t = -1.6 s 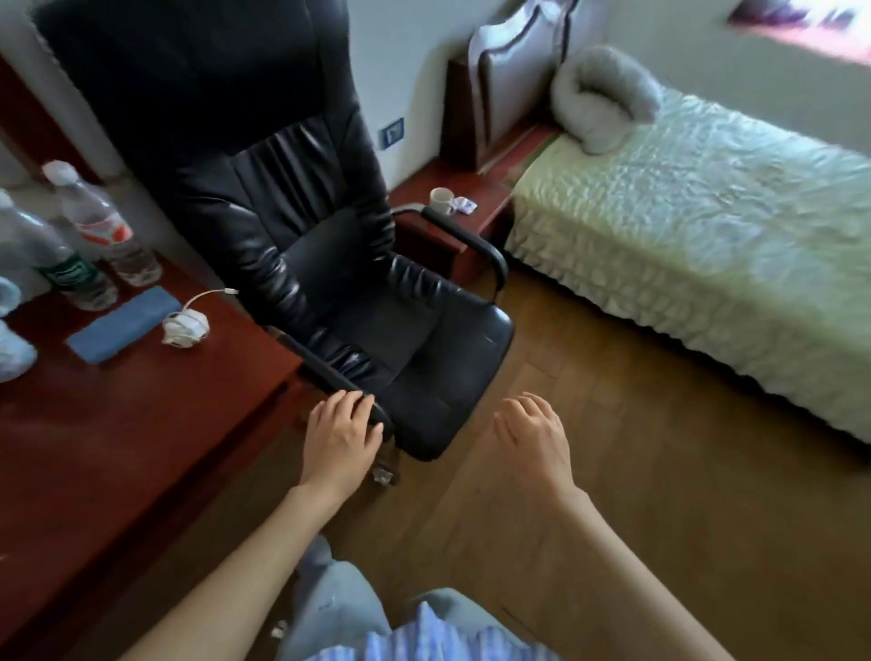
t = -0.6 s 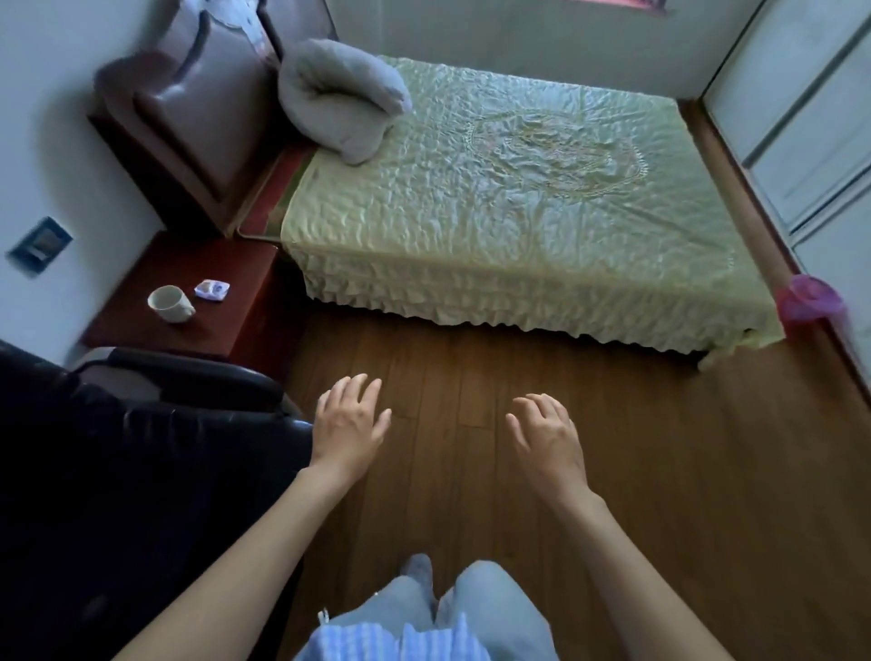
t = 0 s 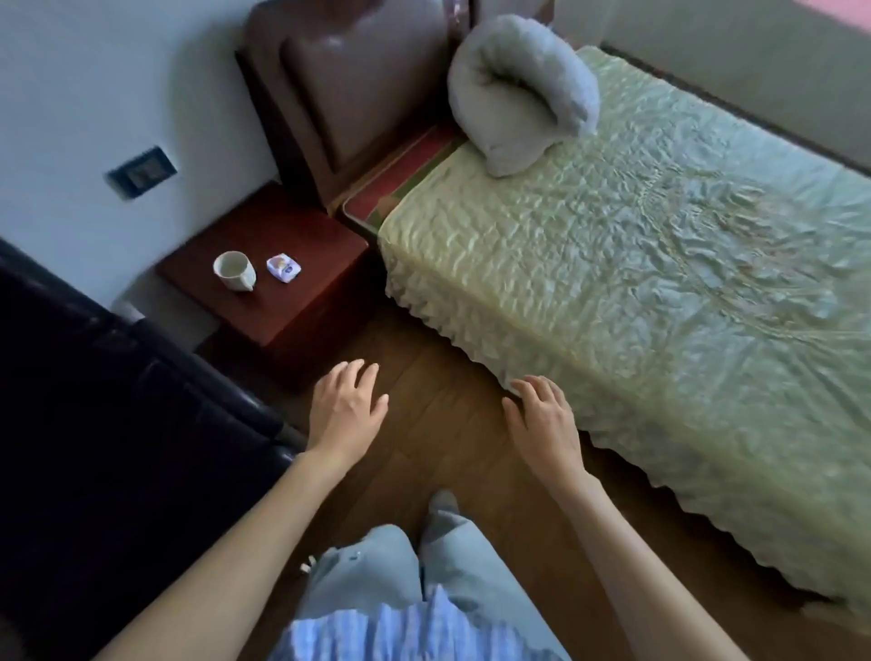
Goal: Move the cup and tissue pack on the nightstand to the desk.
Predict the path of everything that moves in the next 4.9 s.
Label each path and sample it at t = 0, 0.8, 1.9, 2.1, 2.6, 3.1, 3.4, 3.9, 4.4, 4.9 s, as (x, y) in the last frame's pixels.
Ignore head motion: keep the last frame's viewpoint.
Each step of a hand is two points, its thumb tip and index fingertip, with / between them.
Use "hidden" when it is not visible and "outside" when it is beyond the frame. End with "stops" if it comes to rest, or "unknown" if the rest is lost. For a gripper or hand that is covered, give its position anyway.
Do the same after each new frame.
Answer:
white cup with handle: (234, 271) (234, 271) (234, 271) (234, 271) (234, 271) (236, 265) (252, 262) (227, 296) (392, 462) (546, 644)
small purple and white tissue pack: (283, 268) (283, 268) (283, 268) (283, 268) (289, 270) (279, 239) (268, 229) (243, 244) (317, 354) (405, 551)
left hand: (381, 400)/(369, 370) (265, 295)/(241, 287) (260, 287)/(240, 298) (255, 281)/(245, 289) (254, 281)/(248, 286) (251, 273)/(253, 278) (250, 270)/(255, 276) (234, 292)/(240, 300) (390, 473)/(394, 478) outside
right hand: (509, 399)/(516, 384) (330, 232)/(330, 225) (279, 264)/(268, 255) (285, 268)/(271, 258) (288, 265)/(285, 262) (279, 237)/(275, 234) (267, 225)/(263, 223) (239, 242)/(230, 240) (311, 349)/(298, 351) (393, 555)/(381, 566)

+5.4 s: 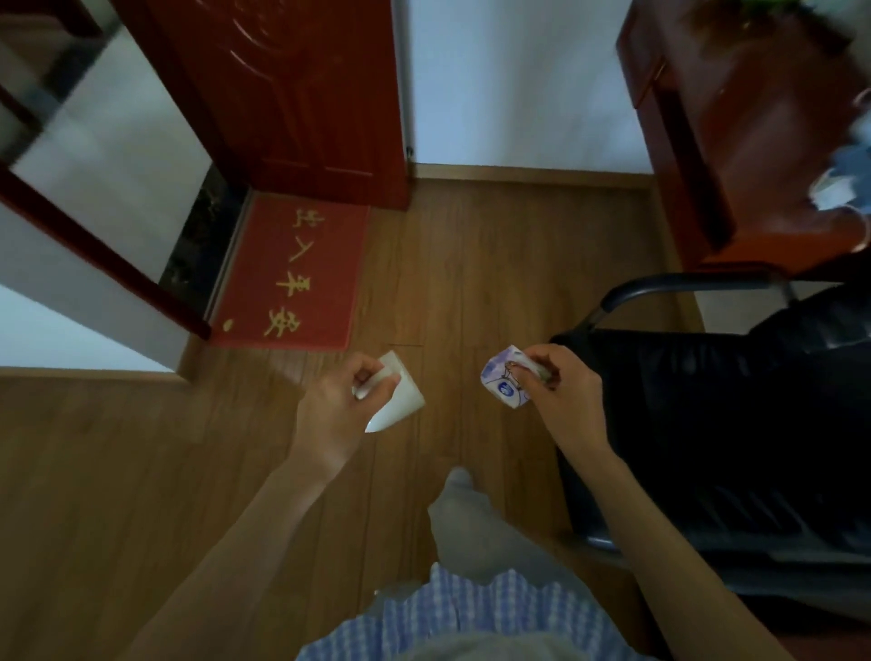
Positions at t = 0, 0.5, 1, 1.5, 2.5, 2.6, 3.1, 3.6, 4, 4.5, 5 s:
white cup with handle: (392, 393) (450, 186) (488, 50) (593, 35) (774, 26) (781, 33) (808, 48) (810, 49) (802, 42) (790, 35) (826, 49)
small purple and white tissue pack: (509, 376) (546, 213) (569, 112) (665, 69) (790, 99) (793, 108) (808, 149) (800, 167) (809, 149) stops
left hand: (393, 379)/(385, 384) (454, 171)/(444, 175) (490, 42)/(485, 39) (600, 17)/(599, 14) (784, 12)/(782, 11) (788, 21)/(787, 19) (817, 38)/(816, 34) (818, 39)/(818, 35) (813, 31)/(811, 29) (800, 22)/(798, 20) (838, 30)/(827, 36)
right hand: (518, 368)/(522, 356) (554, 210)/(558, 200) (580, 110)/(586, 103) (677, 68)/(683, 64) (798, 100)/(807, 96) (802, 109)/(812, 105) (821, 147)/(827, 149) (812, 165)/(823, 165) (813, 146)/(828, 145) (745, 119)/(783, 126) (745, 120)/(785, 125)

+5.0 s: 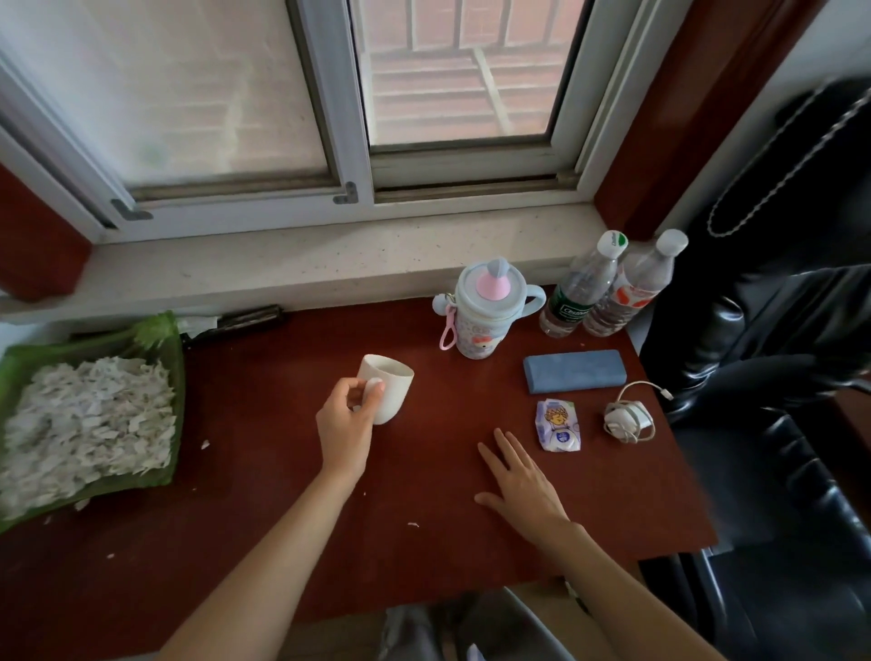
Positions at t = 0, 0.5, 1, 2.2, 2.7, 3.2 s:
white cup with handle: (385, 387) (386, 361) (379, 376) (458, 382) (477, 375) (477, 375)
left hand: (380, 383)/(374, 389) (387, 363)/(383, 376) (385, 412)/(382, 413) (467, 415)/(464, 419) (489, 415)/(483, 415) (481, 417)/(478, 410)

